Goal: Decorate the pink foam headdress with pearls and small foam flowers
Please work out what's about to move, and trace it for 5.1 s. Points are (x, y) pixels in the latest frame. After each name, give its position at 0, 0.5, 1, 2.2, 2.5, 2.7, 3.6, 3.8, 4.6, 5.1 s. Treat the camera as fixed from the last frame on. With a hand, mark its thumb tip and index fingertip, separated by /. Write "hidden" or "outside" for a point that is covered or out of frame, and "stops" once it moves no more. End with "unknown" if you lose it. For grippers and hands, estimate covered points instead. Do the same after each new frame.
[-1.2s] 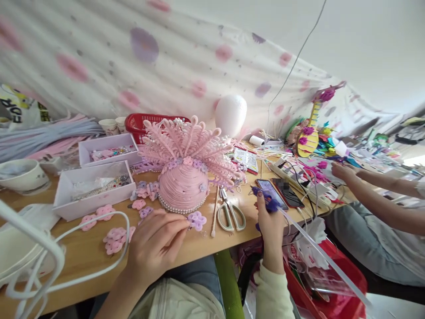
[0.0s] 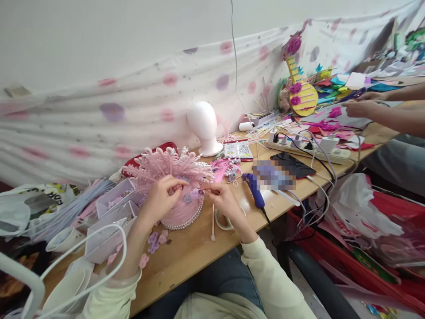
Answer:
left hand: (179, 187)/(188, 185) (186, 179)/(198, 179) (180, 174)/(192, 172) (180, 197)/(183, 190) (180, 196)/(183, 190) (180, 196)/(183, 190) (181, 197)/(182, 190) (181, 197)/(183, 190) (180, 197)/(183, 190) (176, 202)/(185, 191)
right hand: (201, 192)/(197, 192) (202, 192)/(197, 192) (203, 179)/(195, 177) (202, 181)/(200, 182) (198, 182)/(196, 182) (199, 182)/(195, 179) (200, 186)/(192, 181) stops

